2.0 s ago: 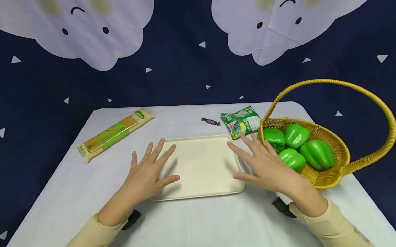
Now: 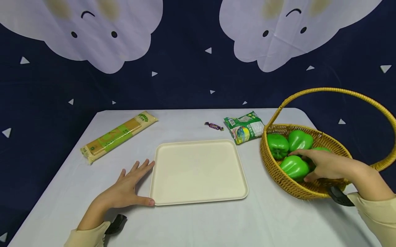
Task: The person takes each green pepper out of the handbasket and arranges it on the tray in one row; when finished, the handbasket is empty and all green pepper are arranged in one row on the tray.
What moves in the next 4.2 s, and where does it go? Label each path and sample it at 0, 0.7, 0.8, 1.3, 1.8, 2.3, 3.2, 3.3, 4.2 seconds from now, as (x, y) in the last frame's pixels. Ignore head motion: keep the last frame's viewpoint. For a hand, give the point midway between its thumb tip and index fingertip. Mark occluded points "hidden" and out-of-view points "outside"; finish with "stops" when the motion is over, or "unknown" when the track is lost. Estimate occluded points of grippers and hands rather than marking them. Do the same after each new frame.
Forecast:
green bell pepper: (295, 167) (296, 168) (296, 167) (297, 165) (297, 163) (297, 157) (259, 137) (253, 136) (196, 137)
right hand: (299, 168) (297, 168) (297, 168) (298, 164) (296, 161) (296, 154) (259, 134) (253, 133) (194, 135)

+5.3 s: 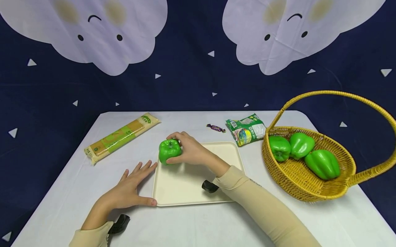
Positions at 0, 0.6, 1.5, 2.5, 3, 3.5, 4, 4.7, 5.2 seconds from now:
green bell pepper: (170, 152) (167, 153) (164, 154) stops
right hand: (167, 151) (164, 153) (162, 152) (164, 152) (195, 141) (228, 137) (255, 136) (274, 141) (271, 145)

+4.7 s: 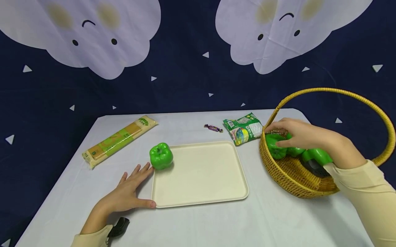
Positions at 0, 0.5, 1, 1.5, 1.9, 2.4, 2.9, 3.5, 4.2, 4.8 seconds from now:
right hand: (270, 139) (268, 144) (268, 146) (271, 145) (277, 147) (278, 149) (279, 147) (279, 147) (280, 146) (283, 146)

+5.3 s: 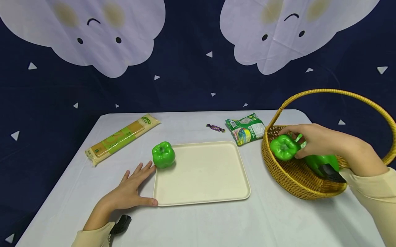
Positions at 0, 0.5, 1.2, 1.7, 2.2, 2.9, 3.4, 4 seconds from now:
green bell pepper: (284, 148) (283, 147) (282, 145) (276, 143) (265, 143) (240, 143) (223, 144) (208, 147)
right hand: (287, 147) (287, 148) (286, 146) (280, 143) (268, 144) (245, 145) (228, 144) (214, 147)

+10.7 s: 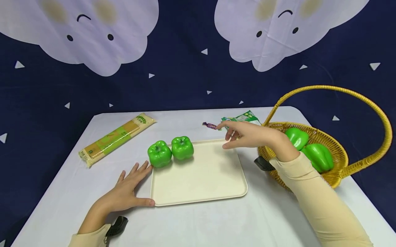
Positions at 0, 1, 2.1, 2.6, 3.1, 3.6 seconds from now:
right hand: (220, 139) (269, 133) (286, 132) (288, 134) (285, 135) (283, 135)

